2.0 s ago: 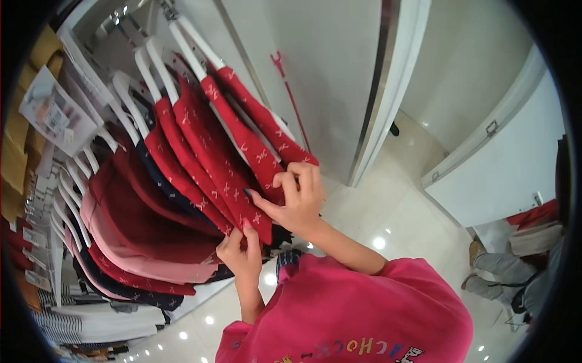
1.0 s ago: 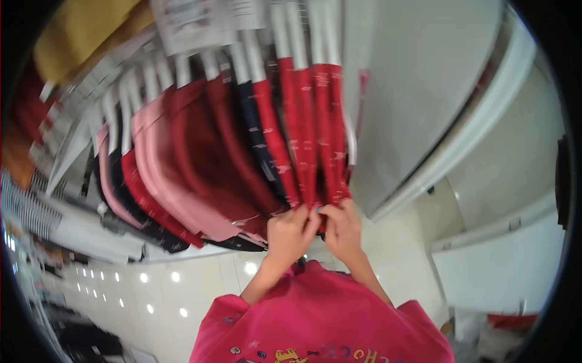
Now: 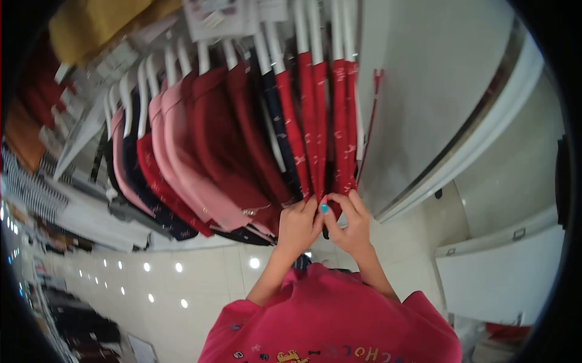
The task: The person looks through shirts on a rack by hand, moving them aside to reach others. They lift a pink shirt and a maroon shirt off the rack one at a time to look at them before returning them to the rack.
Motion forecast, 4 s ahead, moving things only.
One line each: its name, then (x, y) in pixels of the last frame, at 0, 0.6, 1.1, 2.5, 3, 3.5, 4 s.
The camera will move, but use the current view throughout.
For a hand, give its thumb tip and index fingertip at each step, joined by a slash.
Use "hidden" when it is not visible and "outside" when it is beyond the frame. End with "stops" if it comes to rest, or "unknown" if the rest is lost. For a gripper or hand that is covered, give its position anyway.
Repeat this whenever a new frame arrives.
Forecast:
red patterned shirt: (351, 127) (350, 128) (363, 123) (370, 135) (366, 128) (375, 130) (375, 130)
red patterned shirt: (340, 127) (339, 128) (352, 123) (358, 131) (358, 138) stops
red patterned shirt: (320, 132) (330, 128) (344, 123) (340, 135) stops
red patterned shirt: (308, 132) (322, 127) (336, 122) (325, 127) stops
maroon collared shirt: (223, 154) (223, 154) (223, 154) (223, 154) (223, 154) (223, 154) (213, 140)
left hand: (322, 210)/(315, 204) (322, 215)/(319, 215) (316, 207)/(314, 212) (247, 193)/(232, 183) (266, 198)/(259, 187) (298, 246)/(302, 217) (266, 168)/(243, 145)
right hand: (327, 209)/(332, 197) (333, 201)/(339, 202) (356, 187)/(359, 188) (363, 215)/(365, 213) (352, 219)/(357, 221) (332, 245)/(336, 245) (290, 233)/(284, 207)

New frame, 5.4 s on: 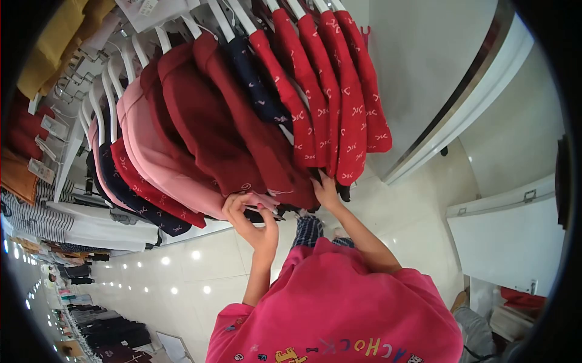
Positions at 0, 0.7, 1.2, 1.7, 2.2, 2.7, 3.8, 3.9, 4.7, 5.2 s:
maroon embroidered shirt: (250, 123) (184, 134) (180, 126) (182, 118) (178, 108) (183, 106) (201, 128) (206, 122) (284, 134) (301, 141)
maroon collared shirt: (200, 132) (149, 156) (146, 154) (151, 143) (153, 142) (153, 135) (169, 156) (173, 153) (193, 139) (274, 143)
pink collared shirt: (164, 168) hidden hidden (161, 188) stops
black garment: (309, 191) (300, 208) (285, 201) (287, 201) (278, 201) (280, 201) (287, 189) (290, 187) (327, 189) hidden
dark garment with pink trim: hidden (343, 186) (343, 186) (341, 188) (363, 180) (362, 177) (345, 189) (345, 189) hidden hidden
left hand: (262, 206)/(249, 194) (285, 205)/(281, 203) (282, 210)/(278, 210) (276, 207)/(271, 202) (269, 215)/(264, 210) (270, 215)/(265, 210) (282, 212)/(274, 205) (279, 207)/(275, 204) (264, 216)/(254, 210) (294, 242)/(288, 228)
right hand: (314, 179)/(314, 167) (305, 242)/(303, 235) (314, 236)/(312, 231) (340, 178)/(357, 164) (373, 183)/(381, 184) (343, 173)/(343, 172) (290, 210)/(295, 194) (286, 212)/(291, 196) (341, 214)/(341, 205) (304, 221)/(298, 211)

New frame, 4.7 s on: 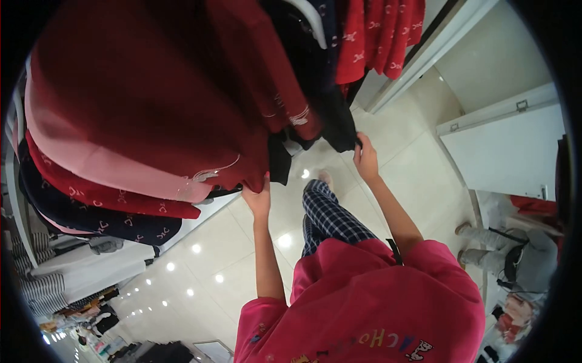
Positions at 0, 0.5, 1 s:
maroon embroidered shirt: (264, 68) (294, 63) (305, 31)
maroon collared shirt: (150, 104) (259, 75) (289, 72)
left hand: (268, 174)/(253, 171) (314, 194)/(301, 180) (246, 174)/(208, 177)
right hand: (359, 143)/(358, 132) (320, 163)/(310, 153) (303, 186)/(294, 184)

